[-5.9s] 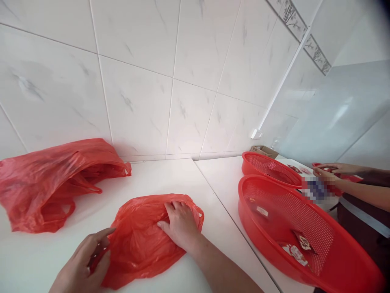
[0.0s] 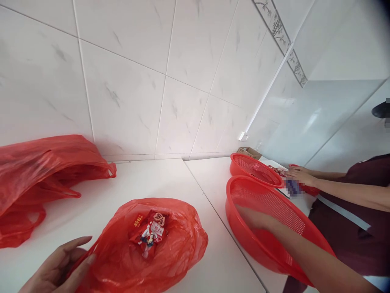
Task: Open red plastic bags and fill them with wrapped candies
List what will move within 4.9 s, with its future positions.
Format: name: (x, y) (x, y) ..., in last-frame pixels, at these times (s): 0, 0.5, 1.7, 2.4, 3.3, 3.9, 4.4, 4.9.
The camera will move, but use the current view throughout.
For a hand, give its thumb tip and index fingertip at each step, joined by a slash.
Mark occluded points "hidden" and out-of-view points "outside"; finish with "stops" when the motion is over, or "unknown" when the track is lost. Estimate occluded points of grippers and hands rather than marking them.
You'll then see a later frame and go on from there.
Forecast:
red plastic bag: hidden hidden (152, 251) (153, 254) (117, 235) (123, 232) (115, 245) (106, 250)
small wrapped candy: hidden hidden (252, 202) (169, 246) hidden hidden hidden hidden

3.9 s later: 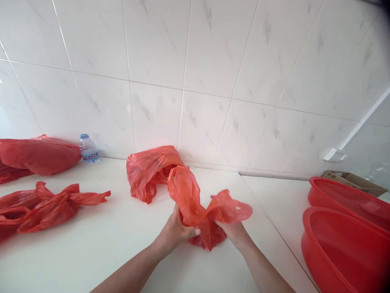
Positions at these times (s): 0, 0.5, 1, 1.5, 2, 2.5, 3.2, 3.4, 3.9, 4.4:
red plastic bag: (204, 216) (196, 223) (194, 221) (192, 224) (191, 227) (191, 238) (195, 243) (193, 244) (193, 244) (200, 250)
left hand: (200, 232)/(198, 206) (182, 212)/(182, 208) (189, 211)/(190, 204) (181, 204)/(183, 204) (181, 203)/(178, 213) (180, 201)/(185, 211) (205, 239)/(196, 200) (193, 210)/(200, 207) (189, 208)/(192, 207) (197, 229)/(200, 231)

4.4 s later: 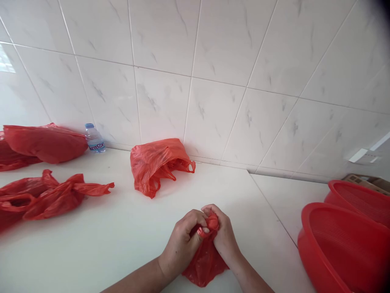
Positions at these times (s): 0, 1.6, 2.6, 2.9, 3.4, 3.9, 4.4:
red plastic bag: (205, 259) (220, 245) (57, 232) stops
red plastic bag: hidden hidden hidden hidden hidden (170, 187) (201, 208)
right hand: (207, 220)/(204, 219) (225, 210)/(220, 206) (215, 210)/(212, 212) (186, 202)/(188, 189) (164, 186)/(167, 177) (182, 198)/(179, 203) (216, 220)/(216, 222)

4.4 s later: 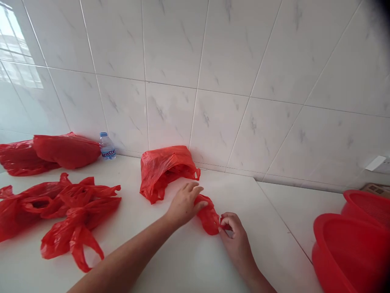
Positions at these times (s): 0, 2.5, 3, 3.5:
red plastic bag: (207, 215) (223, 223) (211, 233) (213, 244)
left hand: (201, 201)/(203, 187) (229, 252)/(239, 258) (186, 228)/(199, 230) (186, 254)/(199, 255)

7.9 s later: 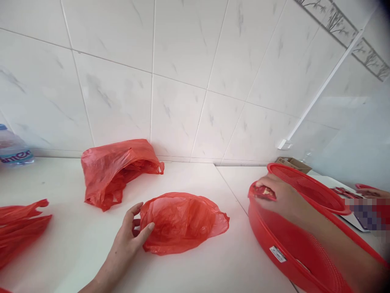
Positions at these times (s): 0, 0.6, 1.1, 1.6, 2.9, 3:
handful of red wrapped candies: (262, 193) (179, 215) stops
small wrapped candy: hidden hidden hidden (277, 231) (170, 232) (170, 232)
right hand: (260, 198)/(259, 197) (217, 204)/(211, 191) unknown

